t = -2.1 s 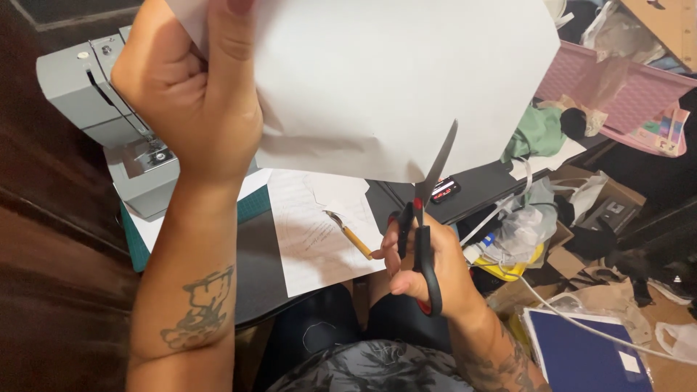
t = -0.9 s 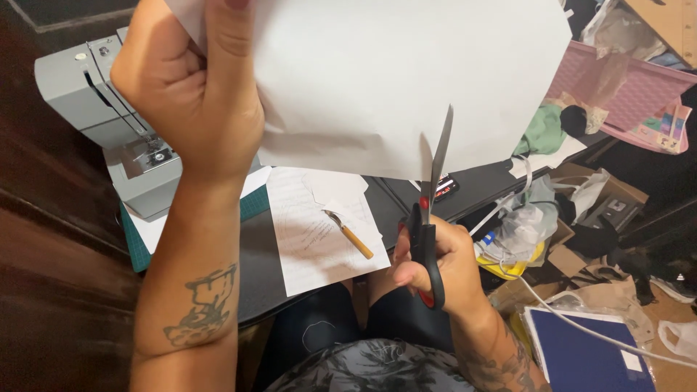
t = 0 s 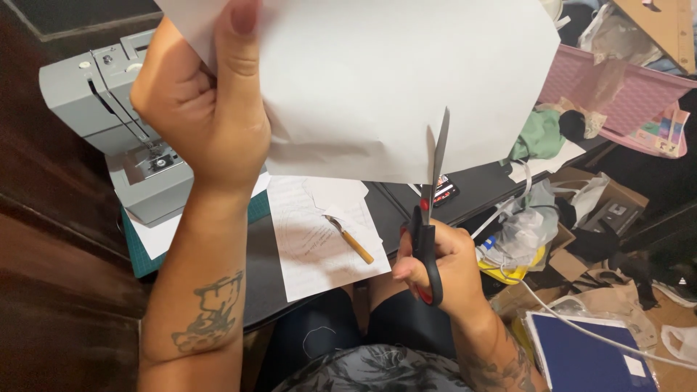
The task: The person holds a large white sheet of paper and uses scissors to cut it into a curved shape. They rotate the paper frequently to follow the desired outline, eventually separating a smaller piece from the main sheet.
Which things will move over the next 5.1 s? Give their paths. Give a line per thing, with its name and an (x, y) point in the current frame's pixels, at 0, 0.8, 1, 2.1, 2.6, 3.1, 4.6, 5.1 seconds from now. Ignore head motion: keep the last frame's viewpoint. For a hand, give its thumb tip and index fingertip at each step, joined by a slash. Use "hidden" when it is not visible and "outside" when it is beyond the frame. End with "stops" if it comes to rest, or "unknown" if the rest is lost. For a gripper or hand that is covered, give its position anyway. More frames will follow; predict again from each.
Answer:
large white paper sheet: (387, 82) (395, 91) (399, 92) (388, 95) (386, 97) (356, 101) (318, 109) (316, 112)
black and red scissors: (425, 210) (434, 212) (436, 213) (438, 208) (438, 207) (451, 215) (446, 227) (446, 228)
left hand: (238, 9)/(223, 87) (257, 37)/(251, 93) (262, 40)/(256, 91) (263, 58)/(234, 145) (263, 68)/(260, 126) (307, 141)/(285, 189) (298, 138)/(287, 178) (302, 142)/(291, 182)
right hand: (391, 267)/(408, 265) (405, 275)/(413, 265) (409, 280)/(408, 260) (400, 256)/(413, 259) (402, 251)/(415, 257) (413, 247)/(423, 261) (409, 232)/(439, 251) (410, 230)/(437, 254)

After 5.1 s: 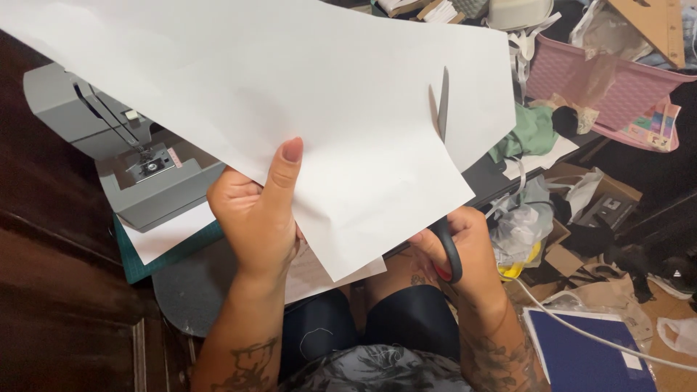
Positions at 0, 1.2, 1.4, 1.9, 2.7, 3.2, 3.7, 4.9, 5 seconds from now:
large white paper sheet: (310, 114) (316, 123) (316, 127) (299, 135) (294, 135) (286, 135) (279, 136) (254, 192) (253, 190)
black and red scissors: (443, 229) (459, 126) (463, 129) (457, 135) (453, 124) (442, 140) (435, 129) (340, 236) (341, 236)
left hand: (296, 145)/(286, 186) (313, 165)/(303, 155) (316, 176)/(299, 152) (316, 183)/(316, 203) (310, 181)/(315, 200) (306, 175)/(310, 194) (295, 176)/(302, 198) (262, 210)/(267, 227) (260, 210)/(266, 228)
right hand: (407, 231)/(436, 255) (395, 219)/(420, 256) (393, 217)/(416, 251) (400, 223)/(421, 252) (398, 230)/(415, 252) (388, 230)/(403, 248) (382, 232)/(396, 245) (323, 238)/(333, 249) (324, 237)/(333, 248)

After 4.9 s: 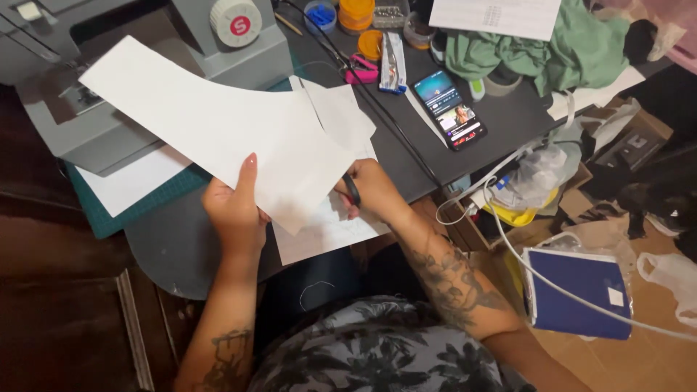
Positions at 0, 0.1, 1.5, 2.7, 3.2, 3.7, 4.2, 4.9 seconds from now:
large white paper sheet: (240, 131) (238, 128) (360, 129) hidden hidden hidden hidden hidden
black and red scissors: (347, 182) (349, 182) (531, 178) (483, 166) (504, 196) (502, 203) (511, 205) (507, 181)
left hand: (252, 155)/(259, 177) (248, 155)/(258, 178) (308, 97)/(285, 81) unknown
right hand: (327, 184)/(338, 197) (328, 184)/(339, 196) (461, 223)/(443, 200) (446, 239)/(432, 214) (471, 296)/(451, 244) (469, 315)/(438, 258) (484, 323)/(442, 262) (454, 266)/(457, 247)

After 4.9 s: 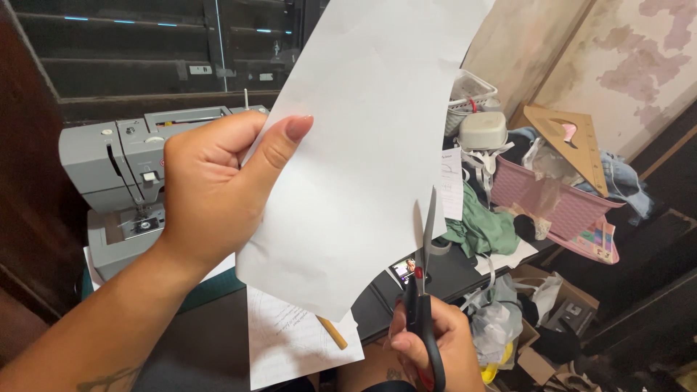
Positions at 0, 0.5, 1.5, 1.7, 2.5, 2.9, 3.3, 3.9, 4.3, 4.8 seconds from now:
large white paper sheet: (359, 161) (359, 161) (365, 167) (364, 169) (366, 168) (378, 172) (383, 177) stops
black and red scissors: (420, 280) (424, 284) (424, 278) (424, 279) (423, 277) (427, 277) (430, 279) stops
left hand: (301, 123)/(232, 177) (306, 120)/(246, 175) (312, 118)/(240, 171) (313, 118)/(238, 170) (314, 121)/(241, 172) (321, 140)/(267, 188) (329, 146)/(286, 193) stops
right hand: (392, 334)/(399, 335) (402, 344)/(397, 340) (398, 333)/(407, 339) (397, 329)/(411, 340) (392, 325)/(410, 341) (396, 324)/(409, 334) (398, 316)/(403, 327) (404, 318)/(404, 320) (400, 313)/(407, 328) (400, 315)/(414, 327)

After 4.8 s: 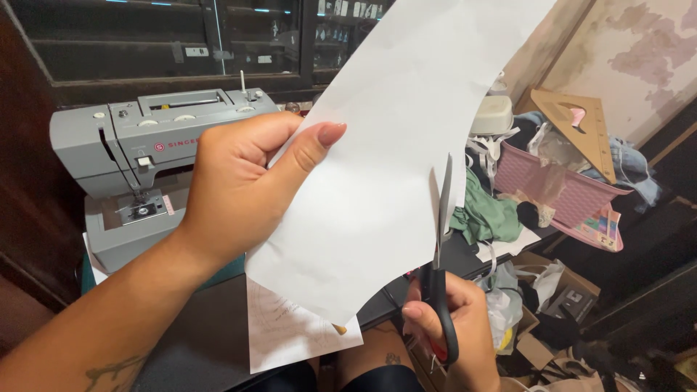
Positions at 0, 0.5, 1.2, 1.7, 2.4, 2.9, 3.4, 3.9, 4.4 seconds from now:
large white paper sheet: (387, 163) (389, 163) (392, 166) (394, 167) (390, 167) (389, 169) (387, 179) (384, 191) (380, 192)
left hand: (331, 131)/(288, 180) (335, 130)/(301, 177) (338, 131)/(293, 181) (341, 131)/(288, 180) (341, 133)/(280, 179) (343, 136)/(285, 181) (347, 155)/(297, 195) (353, 166)/(314, 205) (354, 166)/(321, 204)
right hand: (402, 303)/(415, 315) (406, 308)/(422, 322) (406, 304)/(423, 316) (405, 300)/(420, 316) (403, 298)/(433, 317) (401, 299)/(433, 322) (400, 297)/(419, 315) (404, 287)/(422, 304) (403, 284)/(423, 305)

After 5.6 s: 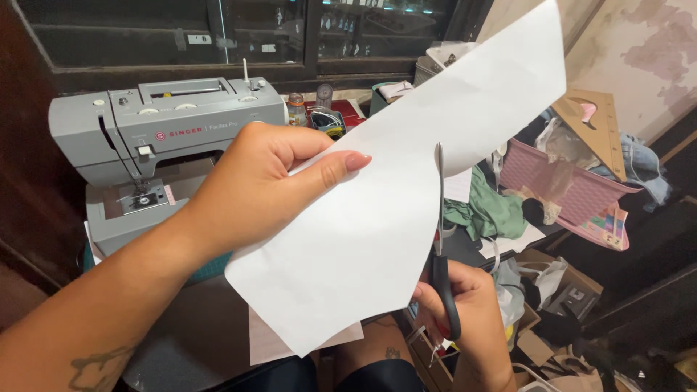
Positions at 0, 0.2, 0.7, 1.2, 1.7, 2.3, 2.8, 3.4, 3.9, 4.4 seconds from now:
large white paper sheet: (381, 191) (379, 193) (371, 195) (356, 209) (293, 271) (273, 349) (310, 270) (324, 262) (336, 255) (302, 234)
black and red scissors: (438, 243) (437, 242) (432, 240) (414, 244) (373, 324) (359, 308) (425, 269) (460, 299) (454, 301) (478, 311)
left hand: (360, 158)/(335, 197) (362, 165)/(331, 201) (360, 164)/(318, 202) (348, 184)/(318, 214) (279, 246)/(269, 263) (290, 325)/(303, 313) (277, 273)/(273, 250) (313, 287)/(304, 278) (316, 277)/(306, 268) (286, 258)/(273, 248)
right hand: (408, 285)/(429, 304) (407, 282)/(427, 303) (405, 281)/(421, 298) (388, 279)/(408, 301) (359, 360)/(373, 351) (327, 326)/(347, 306) (367, 282)/(393, 281) (397, 295)/(424, 293) (395, 309)/(423, 296) (424, 349)/(423, 320)

